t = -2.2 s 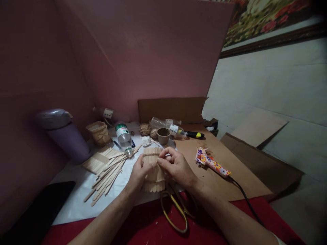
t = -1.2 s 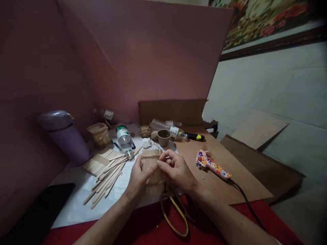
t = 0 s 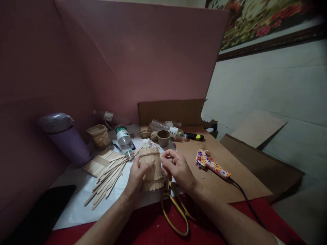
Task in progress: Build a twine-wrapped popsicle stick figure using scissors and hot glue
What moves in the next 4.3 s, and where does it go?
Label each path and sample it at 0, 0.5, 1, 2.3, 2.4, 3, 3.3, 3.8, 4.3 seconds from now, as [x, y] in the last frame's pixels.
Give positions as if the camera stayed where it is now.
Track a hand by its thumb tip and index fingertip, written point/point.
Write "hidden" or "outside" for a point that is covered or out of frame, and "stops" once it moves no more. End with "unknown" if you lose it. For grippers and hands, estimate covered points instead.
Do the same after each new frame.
twine-wrapped popsicle stick cylinder: [151, 169] [148, 168] [147, 166] [141, 157] [141, 158] [136, 156] [136, 157] [128, 163] [128, 163]
single wooden popsicle stick: hidden hidden hidden [168, 176] [168, 176] [169, 171] [169, 168] [161, 167] [169, 169]
left hand: [154, 160]/[150, 154] [156, 160]/[143, 150] [151, 158]/[141, 150] [143, 160]/[146, 149] [146, 161]/[150, 156] [141, 160]/[145, 153] [140, 156]/[141, 155] [153, 160]/[155, 153] [146, 164]/[148, 169]
right hand: [159, 156]/[163, 161] [157, 159]/[160, 164] [159, 160]/[156, 161] [167, 158]/[168, 162] [166, 162]/[167, 165] [164, 171]/[166, 167] [169, 167]/[167, 159] [161, 165]/[160, 169] [168, 165]/[167, 166]

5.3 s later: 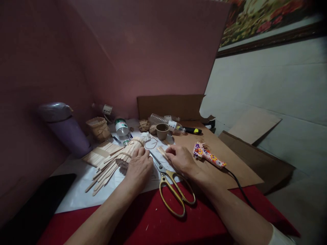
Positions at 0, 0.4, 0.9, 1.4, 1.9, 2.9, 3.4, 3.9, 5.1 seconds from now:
gold-handled scissors: [166, 176] [166, 176] [166, 177] [172, 177] [179, 176] [174, 180] [174, 183] stops
single wooden popsicle stick: [167, 158] [163, 158] [149, 156] [145, 163] [152, 170] [151, 176] [152, 178] [155, 180] [148, 179]
left hand: [150, 161]/[149, 163] [151, 156]/[156, 157] [152, 146]/[149, 154] [149, 146]/[146, 150] [155, 151]/[154, 155] [156, 152]/[153, 158] [156, 151]/[153, 160] [158, 155]/[155, 162] [157, 154]/[154, 162]
right hand: [167, 155]/[165, 156] [159, 154]/[159, 154] [167, 165]/[168, 171] [170, 188]/[172, 174] [168, 189]/[170, 180] [170, 194]/[164, 183] [163, 203]/[165, 183] [166, 204]/[165, 187] [167, 200]/[165, 186]

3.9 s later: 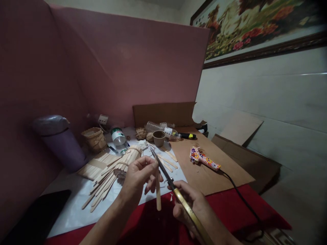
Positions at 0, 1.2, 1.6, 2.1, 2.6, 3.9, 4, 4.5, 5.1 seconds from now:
single wooden popsicle stick: [158, 186] [151, 186] [151, 185] [151, 184] [149, 183] [150, 181] [149, 181] [151, 182] [149, 171]
right hand: [170, 209]/[167, 194] [171, 206]/[167, 194] [169, 207]/[166, 192] [169, 204]/[165, 191] [168, 202]/[163, 191] [169, 202]/[164, 192] [169, 201]/[164, 192] [175, 195]/[167, 195] [181, 187]/[168, 193]

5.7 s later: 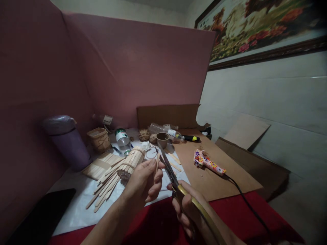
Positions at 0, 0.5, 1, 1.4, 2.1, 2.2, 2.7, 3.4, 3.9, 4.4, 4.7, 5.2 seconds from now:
gold-handled scissors: [178, 187] [177, 188] [175, 190] [174, 190] [174, 192] [174, 192] [175, 192] [180, 189] [190, 169] [185, 168] [191, 154] [190, 143]
single wooden popsicle stick: [155, 170] [150, 178] [151, 174] [153, 173] [155, 180] [155, 181] [155, 180] [155, 168] [176, 182] [166, 160] [171, 168] [176, 156]
left hand: [158, 159]/[163, 166] [158, 160]/[161, 167] [159, 157]/[155, 168] [160, 156]/[155, 169] [159, 159]/[157, 173] [159, 160]/[158, 172] [159, 160]/[158, 173] [158, 158]/[158, 170] [167, 174]/[181, 178] [168, 168]/[168, 179] [171, 170]/[170, 181] [175, 173]/[175, 183]
right hand: [185, 193]/[169, 191] [179, 189]/[167, 189] [173, 198]/[165, 193] [171, 198]/[164, 194] [170, 207]/[166, 192] [172, 211]/[166, 194] [171, 212]/[166, 194] [180, 194]/[169, 188] [183, 176]/[178, 186] [169, 179]/[175, 167] [175, 162]/[182, 154] [176, 150]/[183, 143]

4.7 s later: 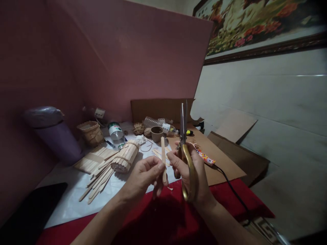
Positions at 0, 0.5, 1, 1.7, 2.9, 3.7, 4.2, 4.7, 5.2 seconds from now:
gold-handled scissors: [183, 146] [183, 136] [177, 168] [167, 177] [167, 177] [167, 178] [167, 179] [167, 180] [164, 182]
single wooden popsicle stick: [163, 160] [169, 148] [152, 143] [154, 144] [153, 147] [152, 147] [154, 146] [154, 146] [150, 148]
left hand: [164, 162]/[163, 172] [167, 165]/[167, 174] [153, 152]/[153, 160] [153, 153]/[153, 164] [154, 154]/[154, 165] [154, 153]/[154, 164] [155, 155]/[155, 165] [155, 155]/[155, 165] [151, 154]/[151, 164]
right hand: [168, 154]/[174, 146] [169, 143]/[176, 136] [179, 169]/[168, 171] [167, 184]/[159, 181] [163, 183]/[159, 183] [161, 188]/[158, 183] [163, 190]/[158, 183] [160, 193]/[158, 183] [150, 198]/[156, 182]

